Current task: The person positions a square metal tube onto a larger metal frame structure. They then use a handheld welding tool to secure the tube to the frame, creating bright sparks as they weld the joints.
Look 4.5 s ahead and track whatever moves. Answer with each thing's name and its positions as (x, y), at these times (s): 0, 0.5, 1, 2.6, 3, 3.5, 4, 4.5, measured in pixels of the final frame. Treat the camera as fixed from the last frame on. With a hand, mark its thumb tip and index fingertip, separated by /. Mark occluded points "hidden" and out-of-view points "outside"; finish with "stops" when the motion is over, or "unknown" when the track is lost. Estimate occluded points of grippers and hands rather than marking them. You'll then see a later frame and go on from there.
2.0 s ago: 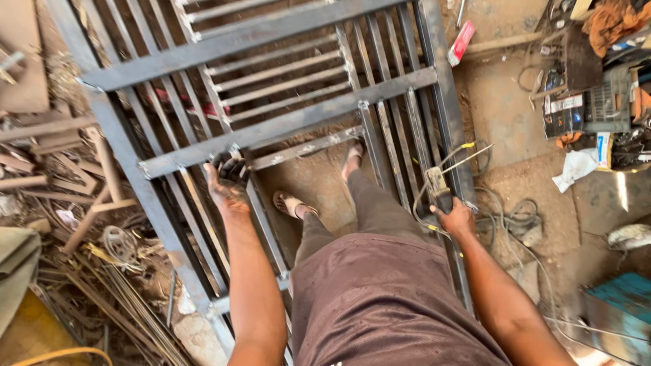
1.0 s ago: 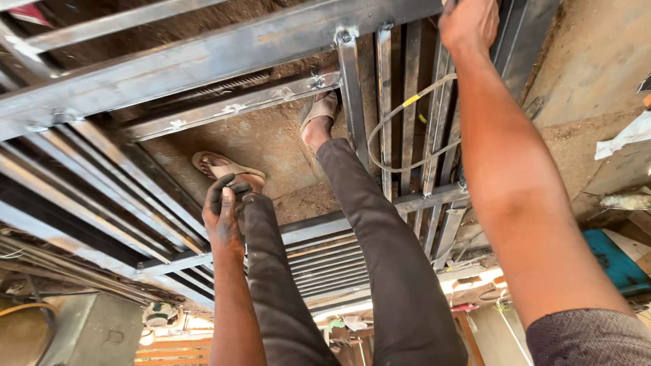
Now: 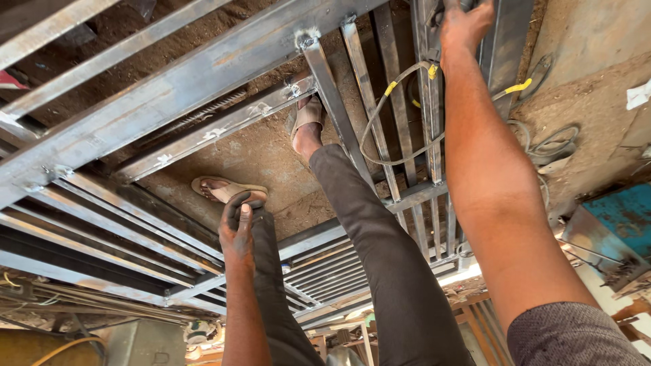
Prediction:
welding electrode holder: (446, 14) (427, 24) (456, 5) hidden hidden outside stops
long square metal tube: hidden hidden hidden hidden hidden hidden (228, 154) (246, 174)
long square metal tube: hidden hidden hidden hidden hidden hidden (243, 85) (257, 111)
left hand: (247, 204)/(248, 194) (256, 197)/(255, 191) (251, 191)/(251, 187) (177, 335)/(174, 310) (158, 353)/(156, 320) outside/(210, 345) (280, 334)/(271, 312) (296, 151)/(307, 124)

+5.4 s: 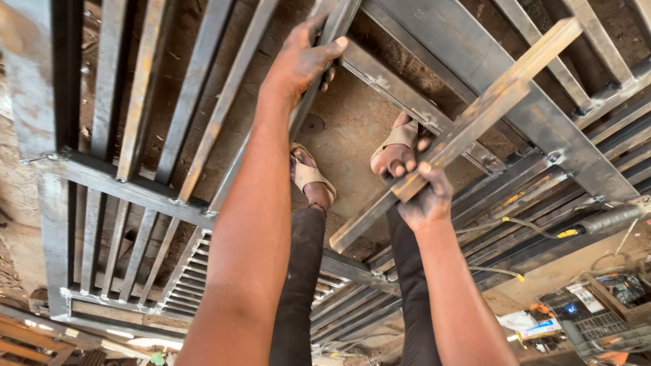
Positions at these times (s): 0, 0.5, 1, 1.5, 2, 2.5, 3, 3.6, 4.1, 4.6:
long square metal tube: (313, 76) (325, 64) (337, 53) (348, 41) (356, 39) (252, 66) stops
long square metal tube: (458, 134) (448, 150) (470, 139) (466, 137) (465, 130) (498, 72) (426, 92) (374, 92) (361, 63) (354, 62)
short square metal tube: (463, 139) (465, 148) (482, 139) (479, 136) (476, 130) (458, 86) (305, 79) (206, 119) (200, 156) (199, 159)
right hand: (422, 169)/(424, 147) (435, 157)/(436, 144) (441, 151)/(448, 132) (437, 149)/(445, 130) (434, 145)/(441, 128) (400, 136)/(431, 109) (373, 142)/(390, 125) (375, 116)/(397, 96) (377, 78)/(363, 60) (368, 74)/(355, 54)

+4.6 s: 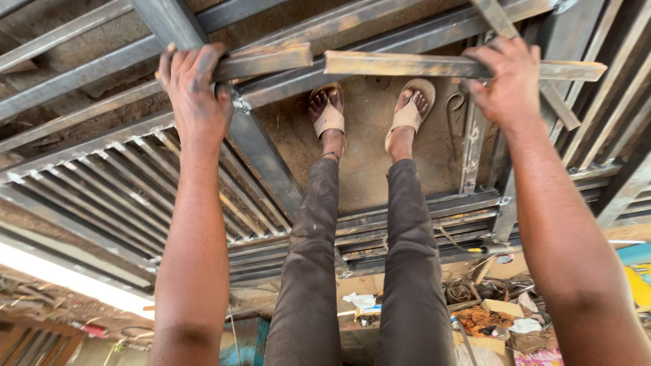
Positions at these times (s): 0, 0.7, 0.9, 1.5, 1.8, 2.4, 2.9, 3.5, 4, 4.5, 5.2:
long square metal tube: (463, 67) (373, 46) (435, 11) (530, 65) (554, 87) (419, 38) (336, 14) (393, 3) (397, 6) (403, 4) outside
short square metal tube: (244, 64) (215, 111) (252, 113) (268, 113) (316, 100) (198, 144) (232, 143) (209, 160) (224, 153) (234, 147) (239, 143)
left hand: (220, 80)/(219, 52) (257, 129)/(235, 118) (252, 121)/(264, 105) (322, 111)/(300, 104) (332, 121)/(301, 104) (242, 146)/(215, 141) (267, 145)/(237, 145) (251, 150)/(232, 149) (271, 147)/(248, 144) (280, 143)/(258, 139) (282, 141)/(263, 138)
right hand: (466, 85)/(471, 62) (388, 68)/(395, 35) (413, 47)/(430, 23) (584, 26)/(538, 38) (626, 50)/(582, 64) (416, 18)/(398, 24) (322, 6)/(324, 17) outside outside/(403, 11) outside/(391, 19) outside/(387, 8)

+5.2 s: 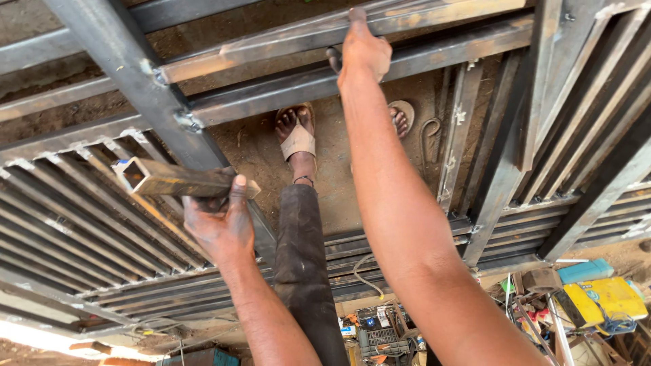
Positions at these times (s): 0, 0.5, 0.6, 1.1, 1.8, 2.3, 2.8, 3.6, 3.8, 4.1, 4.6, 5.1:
long square metal tube: (371, 22) (377, 21) (377, 19) (382, 6) (379, 5) outside outside (351, 13) (364, 9) (374, 4) (386, 0) (406, 9)
short square metal tube: (188, 182) (190, 183) (198, 175) (215, 172) (187, 114) (168, 57) (185, 53) (184, 61) (194, 61) (189, 60) (186, 60) (200, 64)
left hand: (243, 178)/(219, 175) (236, 180)/(211, 176) (238, 180)/(212, 178) (242, 179)/(219, 174) (177, 125)/(166, 113) (155, 64)/(155, 48) (171, 58)/(171, 32) (190, 69)/(201, 35) (217, 63)/(224, 31) (223, 52)/(225, 28) (221, 51)/(227, 32) (263, 67)/(248, 13)
right hand: (355, 4)/(354, 35) (354, 22)/(396, 25) (360, 37)/(395, 6) (396, 14)/(381, 2) (407, 11)/outside (418, 3)/outside (425, 3)/outside (328, 39)/(317, 14) (322, 40)/(310, 17) (323, 37)/(309, 13) (323, 40)/(309, 13) (348, 47)/(339, 10)

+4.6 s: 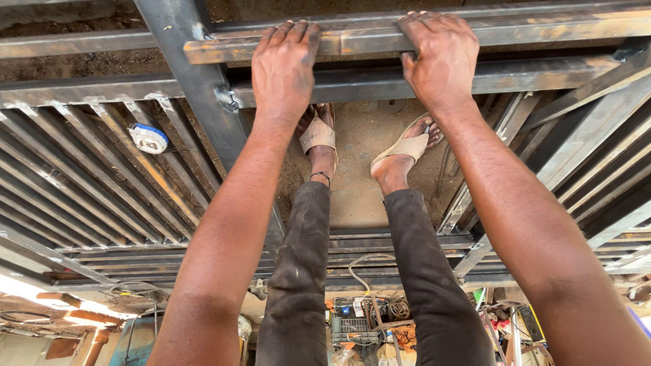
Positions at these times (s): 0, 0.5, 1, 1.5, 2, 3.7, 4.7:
long square metal tube: (493, 30) (508, 43) (517, 49) (519, 51) (499, 48) (485, 31) (477, 39)
short square metal tube: (262, 47) (284, 57) (296, 82) (321, 86) (303, 77) (281, 41) (278, 44)
left hand: (301, 44)/(313, 26) (343, 72)/(349, 14) (423, 54)/(443, 34) (430, 71)/(445, 42) (423, 53)/(438, 36) (298, 43)/(303, 32) (293, 48)/(301, 34)
right hand: (408, 55)/(406, 25) (432, 67)/(438, 29) (542, 56)/(534, 35) (536, 58)/(538, 41) (538, 61)/(526, 41) (415, 42)/(418, 30) (357, 52)/(358, 34)

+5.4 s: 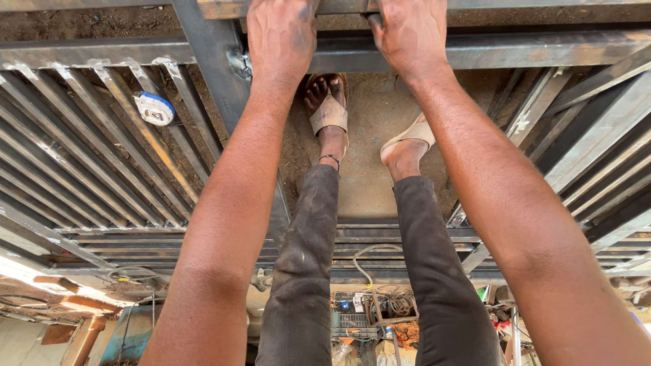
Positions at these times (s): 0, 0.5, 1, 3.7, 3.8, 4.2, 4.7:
long square metal tube: (503, 3) (505, 4) (507, 6) (470, 9) (471, 12) (472, 14) (462, 14)
short square metal tube: (282, 7) (281, 8) (282, 7) (255, 17) stops
left hand: (300, 12)/outside (297, 11)/outside (305, 13)/outside (427, 12)/outside (426, 11)/outside (427, 12)/(440, 3) (411, 10)/outside

